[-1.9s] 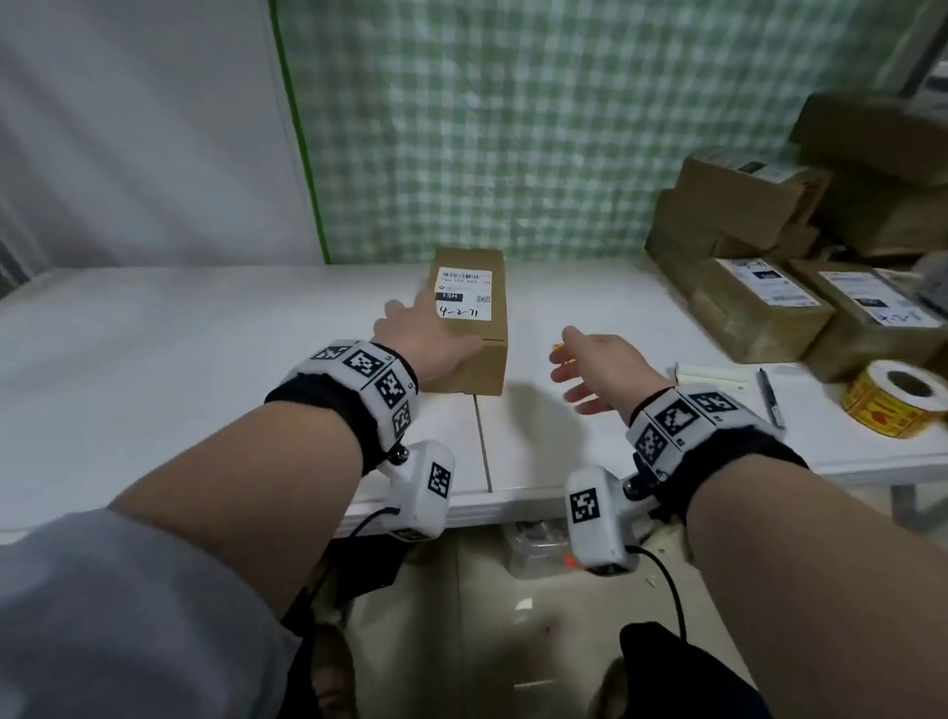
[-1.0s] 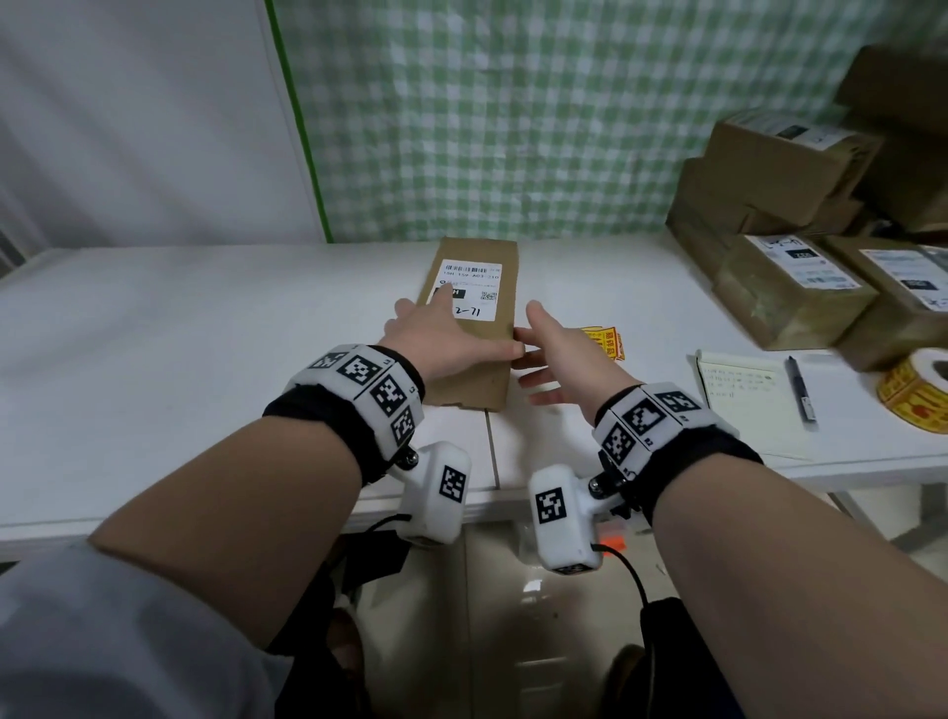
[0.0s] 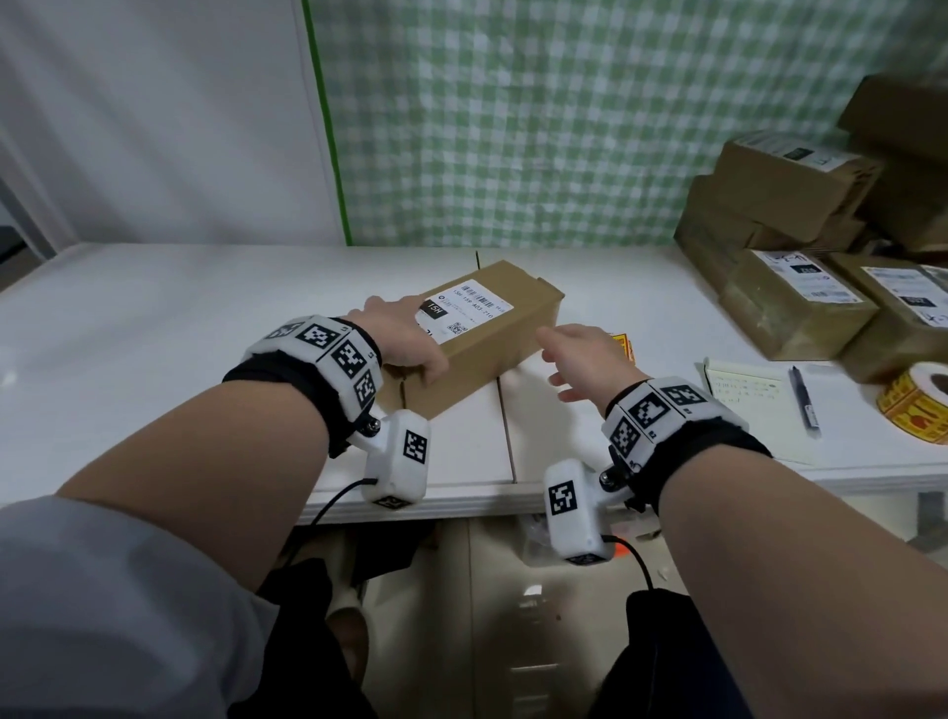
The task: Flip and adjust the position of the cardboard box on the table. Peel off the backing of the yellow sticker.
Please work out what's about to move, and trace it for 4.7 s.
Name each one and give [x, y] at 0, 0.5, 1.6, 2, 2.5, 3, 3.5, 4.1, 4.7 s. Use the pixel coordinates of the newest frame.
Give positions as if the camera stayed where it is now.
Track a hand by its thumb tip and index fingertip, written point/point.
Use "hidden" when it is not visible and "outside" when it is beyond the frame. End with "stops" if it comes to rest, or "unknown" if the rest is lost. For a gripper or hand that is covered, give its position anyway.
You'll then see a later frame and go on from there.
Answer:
long cardboard box with white shipping label: [467, 335] [473, 330] [488, 326] [491, 330] [493, 331] [484, 347] stops
yellow and red sticker: [622, 347] [622, 347] [599, 343] [603, 341] [607, 342] [594, 295] [527, 295] [531, 336] [550, 328]
left hand: [438, 385]/[432, 316] [492, 369]/[448, 299] [516, 357]/[495, 284] [514, 364]/[497, 285] [513, 368]/[505, 290] [563, 305]/[572, 288] [514, 305]/[523, 283] [532, 312]/[521, 328] [526, 339]/[527, 355]
right hand: [542, 329]/[535, 342] [531, 352]/[528, 341] [625, 363]/[623, 363] [610, 364]/[623, 359] [624, 358]/[623, 364] [590, 305]/[609, 315] [529, 322]/[528, 329] [525, 329]/[518, 335] [530, 340]/[529, 354]

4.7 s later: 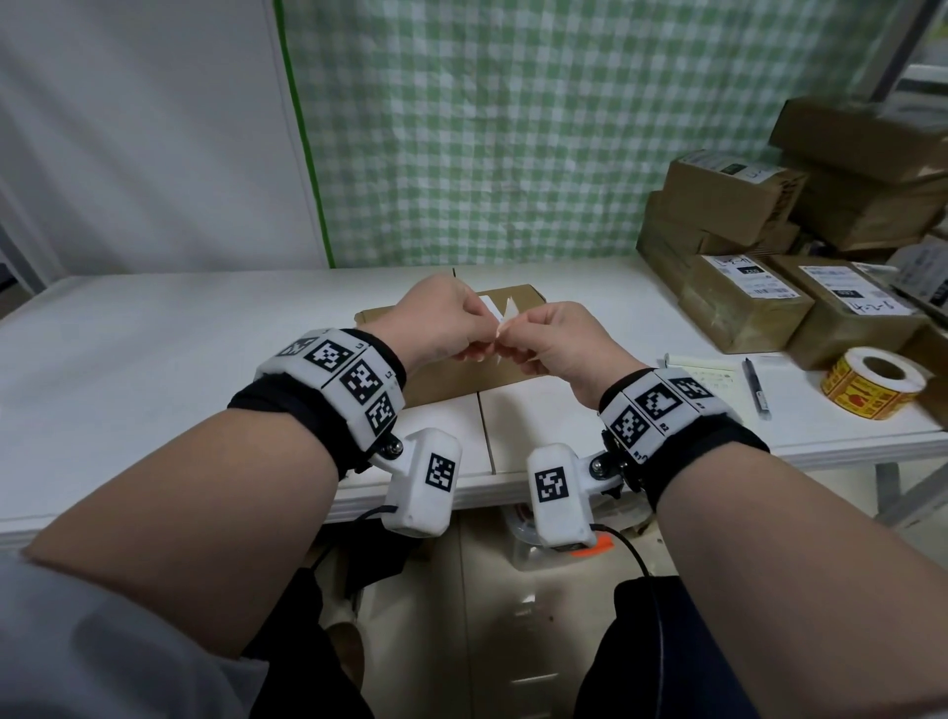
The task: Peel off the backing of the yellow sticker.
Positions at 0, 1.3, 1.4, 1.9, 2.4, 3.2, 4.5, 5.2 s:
yellow and red sticker: [505, 319] [503, 326] [502, 326] [498, 347] [504, 335] [511, 307] [507, 318] [513, 329]
white sticker backing paper: hidden hidden hidden hidden hidden [511, 307] [504, 318] [507, 326]
left hand: [493, 338]/[495, 352] [483, 320]/[514, 312] [487, 321]/[515, 311] [499, 316]/[500, 331] [498, 312]/[503, 323] [492, 299]/[499, 307] [486, 306]/[486, 309] [511, 307]/[531, 313]
right hand: [497, 339]/[496, 350] [523, 318]/[521, 333] [521, 323]/[516, 331] [507, 332]/[509, 340] [506, 310]/[508, 331] [525, 310]/[529, 320] [525, 305]/[515, 320] [503, 303]/[497, 314]

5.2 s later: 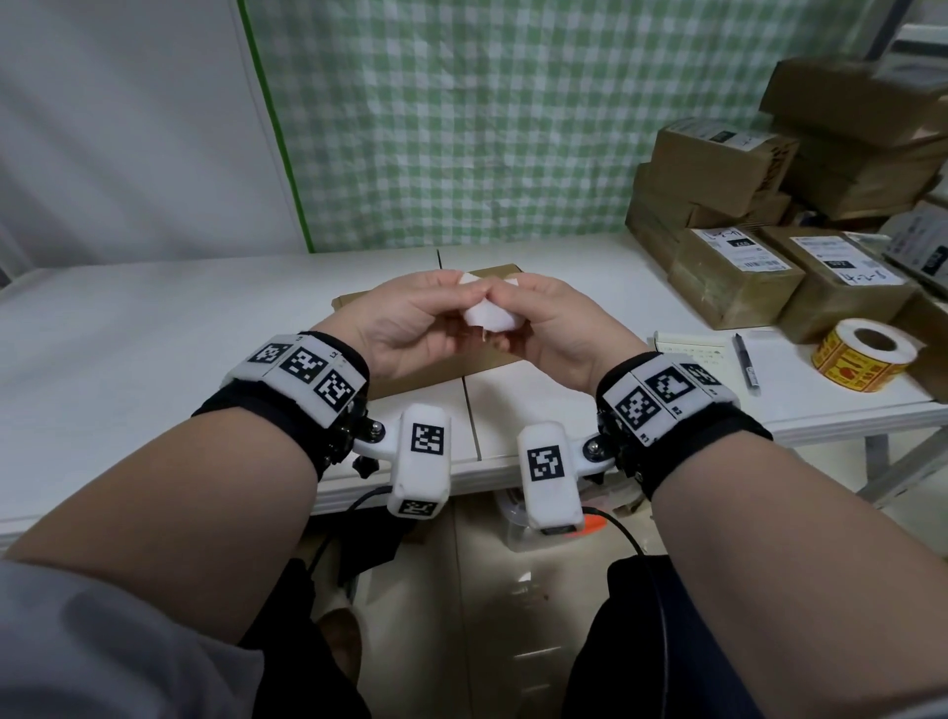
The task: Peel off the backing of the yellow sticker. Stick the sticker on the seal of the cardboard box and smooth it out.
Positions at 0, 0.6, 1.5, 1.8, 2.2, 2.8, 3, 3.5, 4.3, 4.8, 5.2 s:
yellow and red sticker: [492, 311] [553, 323] [485, 346] [466, 359] [454, 362] [452, 354] [453, 354] [453, 354] [451, 351] [448, 349] [461, 350]
white sticker backing paper: [486, 308] [427, 283] hidden hidden hidden hidden hidden hidden hidden hidden hidden
left hand: [489, 288]/[510, 293] [433, 269]/[440, 272] [482, 363]/[491, 350] [458, 330]/[456, 332] [440, 346]/[430, 302] [442, 341]/[426, 305] [443, 340]/[427, 307] [437, 339]/[426, 323] [450, 348]/[425, 320] [439, 365]/[417, 293] [446, 364]/[427, 322]
right hand: [481, 284]/[474, 296] [554, 302]/[571, 315] [484, 359]/[492, 349] [472, 365]/[477, 358] [462, 361]/[466, 357] [455, 334]/[473, 346] [454, 336]/[488, 313] [455, 330]/[466, 312] [453, 353]/[464, 308] [466, 347]/[468, 306] [451, 285]/[453, 262]

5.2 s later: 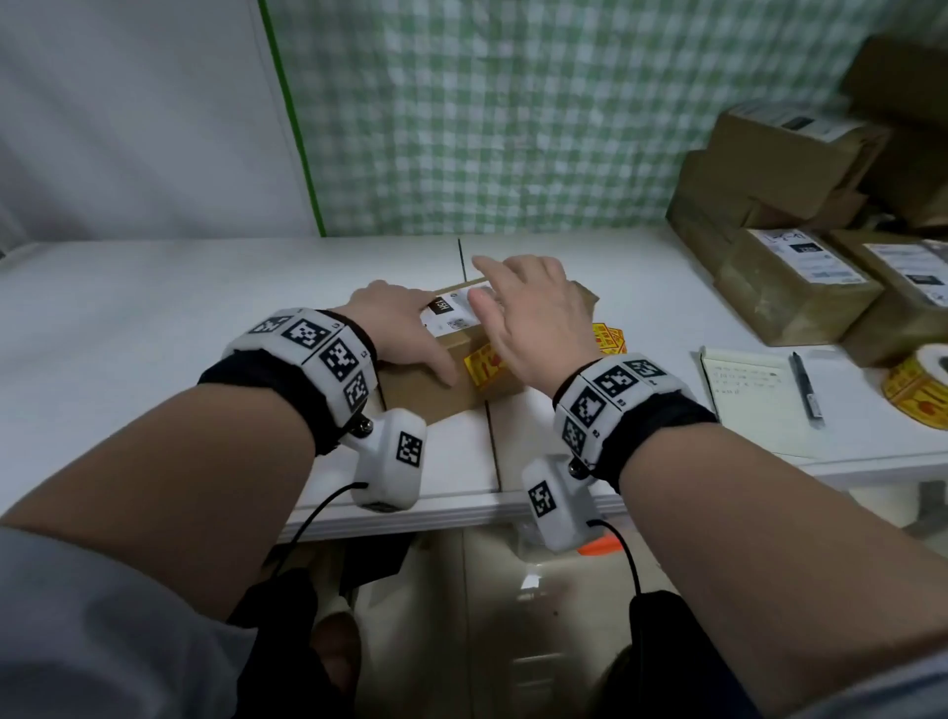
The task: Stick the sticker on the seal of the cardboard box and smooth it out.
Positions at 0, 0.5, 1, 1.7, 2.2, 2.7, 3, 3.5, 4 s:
long cardboard box with white shipping label: [477, 345] [466, 366] [466, 365] [464, 362] [462, 361] [459, 374] [426, 345] [449, 290] [458, 234]
yellow and red sticker: [484, 363] [468, 373] [479, 361] [475, 354] [471, 349] [479, 390] [435, 373] [465, 305] [452, 209]
left hand: [468, 381]/[446, 327] [444, 383]/[428, 344] [439, 372]/[422, 330] [439, 373]/[432, 356] [441, 378]/[430, 352] [445, 402]/[425, 328] [398, 391]/[379, 296] [408, 330]/[369, 254] [379, 220]/[374, 183]
right hand: [478, 290]/[480, 261] [452, 278]/[459, 243] [484, 260]/[498, 216] [436, 284]/[449, 219] [490, 290]/[499, 239] [458, 359]/[485, 274] [492, 344]/[528, 299] [507, 282]/[540, 268] [522, 233]/[545, 215]

